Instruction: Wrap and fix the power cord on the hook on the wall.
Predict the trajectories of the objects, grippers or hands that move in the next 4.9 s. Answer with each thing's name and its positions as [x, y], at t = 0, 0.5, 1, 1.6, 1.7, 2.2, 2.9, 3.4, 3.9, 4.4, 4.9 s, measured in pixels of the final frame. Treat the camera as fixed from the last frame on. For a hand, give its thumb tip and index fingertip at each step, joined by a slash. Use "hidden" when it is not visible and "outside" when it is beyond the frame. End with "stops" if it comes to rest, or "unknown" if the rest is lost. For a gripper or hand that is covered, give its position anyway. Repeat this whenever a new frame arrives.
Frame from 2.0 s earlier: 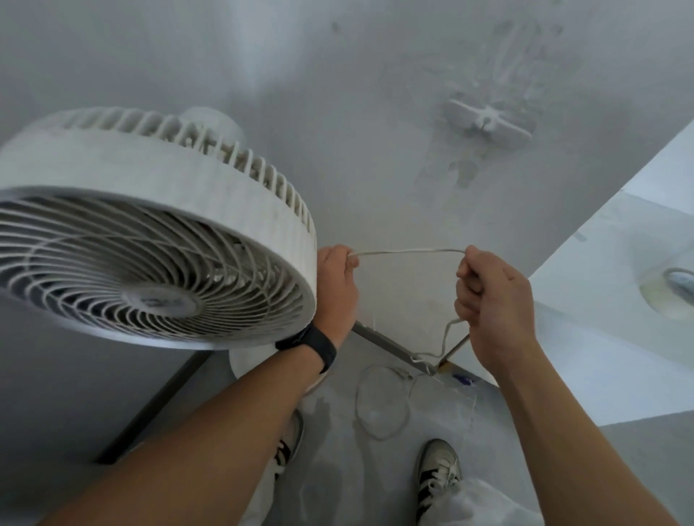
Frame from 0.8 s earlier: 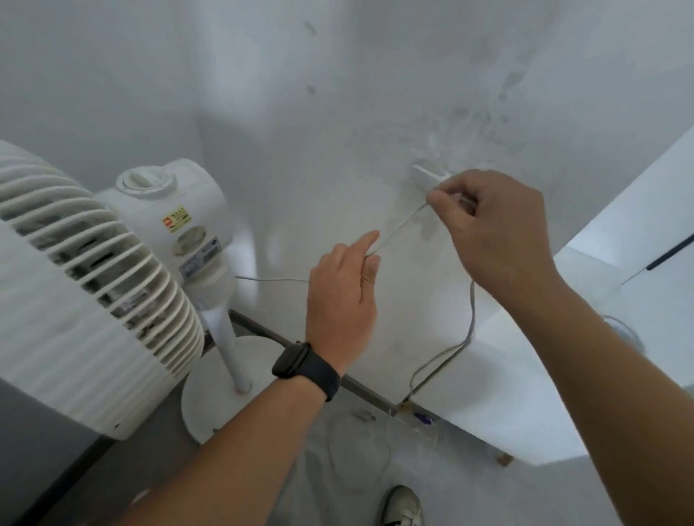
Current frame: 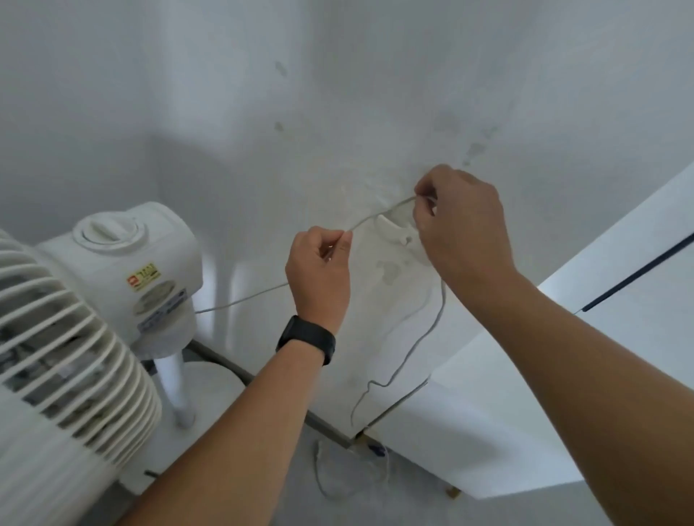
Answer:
white power cord: [385, 212] [425, 227] [429, 235] [381, 273] [377, 268] [356, 247] [392, 235] [400, 207] [432, 217] [433, 226] [442, 249]
left hand: [343, 238]/[342, 244] [365, 245]/[361, 250] [367, 247]/[364, 250] [360, 261]/[360, 247] [366, 269]/[362, 240] [336, 256]/[345, 255] [387, 169]/[387, 205] [394, 167]/[396, 200] [421, 214]/[420, 231] [421, 214]/[438, 221] [391, 246]/[410, 226]
right hand: [427, 195]/[421, 195] [458, 235]/[454, 229] [464, 273]/[462, 271] [381, 281]/[381, 249] [381, 279]/[384, 244] [382, 253]/[373, 232] [403, 261]/[404, 222] [394, 243]/[392, 227] [433, 234]/[414, 237] [426, 233]/[414, 232] [467, 269]/[467, 272]

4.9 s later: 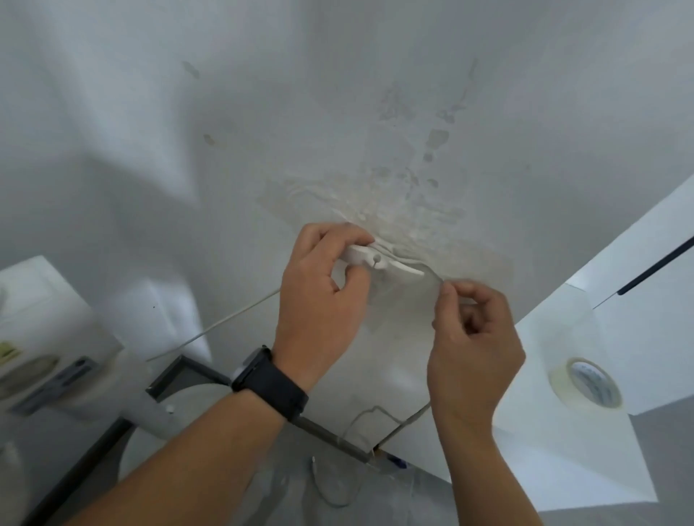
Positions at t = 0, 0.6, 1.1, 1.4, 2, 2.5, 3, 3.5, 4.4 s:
white power cord: [418, 264] [370, 284] [353, 284] [350, 270] [313, 236] [348, 229] [399, 207] [430, 249] [381, 244]
left hand: [353, 267]/[373, 241] [348, 295]/[355, 250] [356, 292]/[359, 300] [334, 264]/[302, 307] [294, 223]/[296, 235] [336, 212]/[358, 221] [364, 250]/[375, 222] [405, 290]/[402, 269] [339, 250]/[340, 235]
right hand: [451, 287]/[451, 291] [369, 291]/[366, 285] [367, 297]/[359, 265] [393, 272]/[373, 248] [359, 252]/[341, 254] [353, 273]/[334, 271] [427, 243]/[412, 248] [477, 276]/[467, 285] [348, 294]/[341, 303]

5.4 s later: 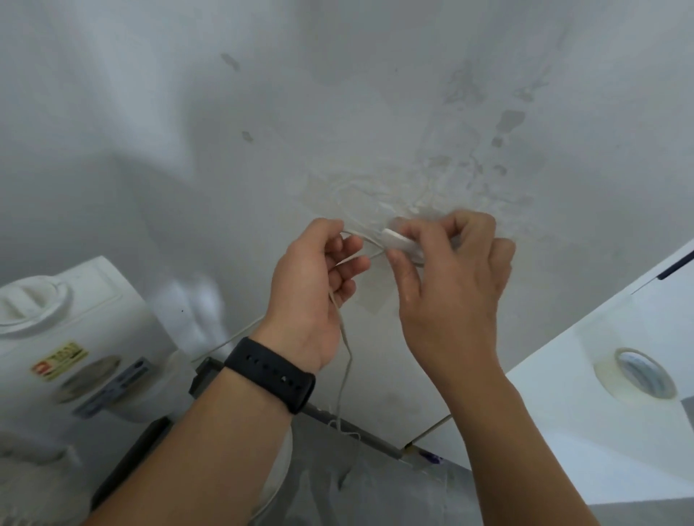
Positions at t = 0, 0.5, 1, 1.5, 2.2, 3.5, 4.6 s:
white power cord: [363, 236] [367, 203] [425, 234] [477, 221] [430, 236] [362, 250] [430, 239]
left hand: [346, 227]/[343, 245] [361, 200]/[392, 216] [417, 224]/[436, 210] [407, 262]/[433, 217] [368, 256]/[385, 226] [380, 248]/[359, 280] [419, 233]/[429, 232]
right hand: [392, 248]/[401, 227] [450, 237]/[443, 219] [400, 272]/[396, 275] [547, 256]/[544, 243] [406, 291]/[395, 273] [395, 250]/[398, 228] [426, 273]/[419, 284]

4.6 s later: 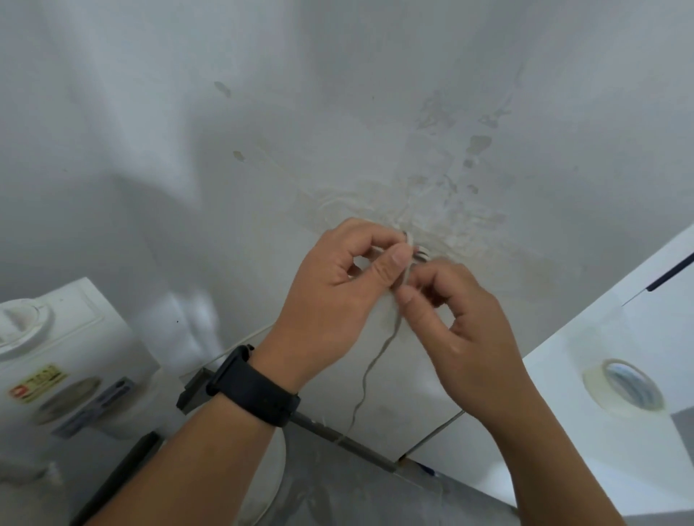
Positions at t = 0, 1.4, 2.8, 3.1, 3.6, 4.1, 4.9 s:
white power cord: [409, 255] [412, 252] [347, 231] [390, 250] [436, 240] [423, 254] [414, 252]
left hand: [398, 249]/[408, 248] [355, 283]/[370, 276] [334, 228]/[370, 240] [389, 240]/[399, 248] [391, 257]/[402, 242] [396, 274]/[411, 236] [389, 290]/[395, 285]
right hand: [405, 287]/[398, 297] [398, 300]/[389, 296] [393, 268]/[391, 245] [395, 288]/[378, 290] [499, 255]/[487, 261] [430, 306]/[424, 303] [405, 297]/[384, 298]

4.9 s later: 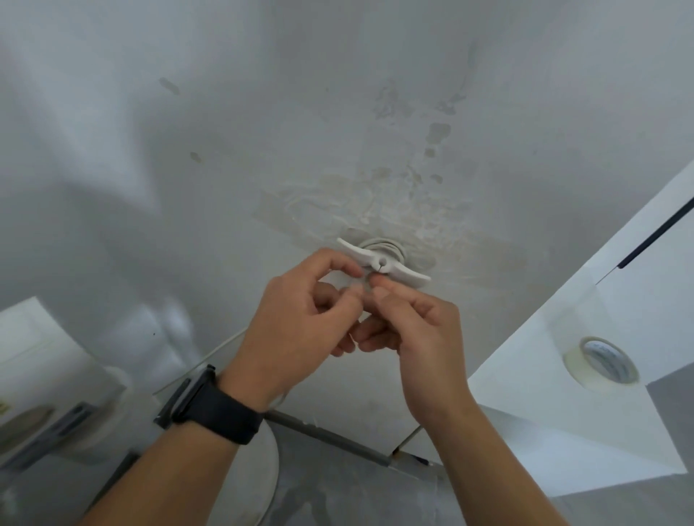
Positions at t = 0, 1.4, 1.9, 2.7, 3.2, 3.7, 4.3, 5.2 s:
white power cord: [382, 246] [323, 229] [374, 246] [394, 242] [392, 251] [382, 244] [377, 242] [354, 249]
left hand: [360, 286]/[365, 281] [287, 229]/[297, 218] [313, 248]/[340, 231] [355, 273]/[374, 233] [372, 272]/[394, 234] [317, 279]/[336, 275] [343, 272]/[309, 309] [326, 244]/[338, 280]
right hand: [376, 293]/[354, 295] [352, 264]/[347, 246] [337, 289]/[333, 299] [466, 253]/[464, 253] [395, 298]/[386, 290] [367, 293]/[352, 279] [401, 268]/[366, 262] [352, 270]/[352, 255]

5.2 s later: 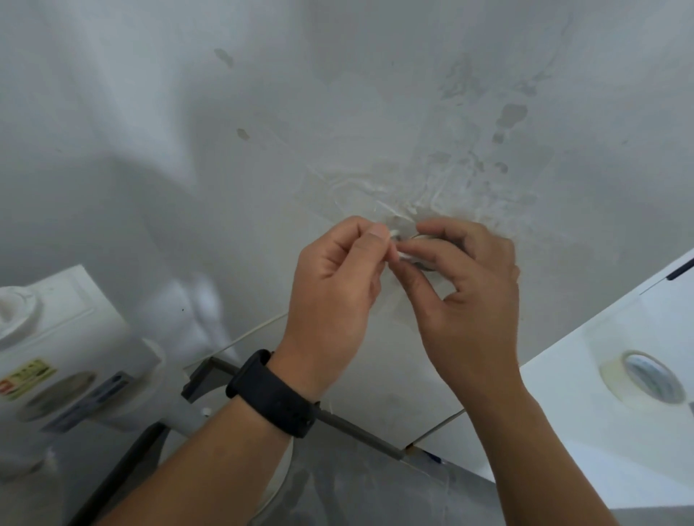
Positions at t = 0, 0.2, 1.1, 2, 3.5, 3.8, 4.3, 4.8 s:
white power cord: [407, 237] [409, 239] [446, 237] [439, 239] [431, 237] [445, 243] [438, 243] [433, 232]
left hand: [377, 231]/[387, 269] [382, 233]/[402, 266] [394, 285]/[418, 227] [403, 280]/[428, 212] [358, 245]/[319, 296] [345, 212]/[319, 259] [365, 197]/[382, 236] [408, 217]/[427, 228]
right hand: [398, 260]/[400, 244] [426, 252]/[430, 243] [513, 245]/[519, 254] [437, 302]/[435, 285] [387, 270]/[391, 231] [397, 262]/[392, 251] [419, 255]/[409, 225] [388, 273]/[380, 270]

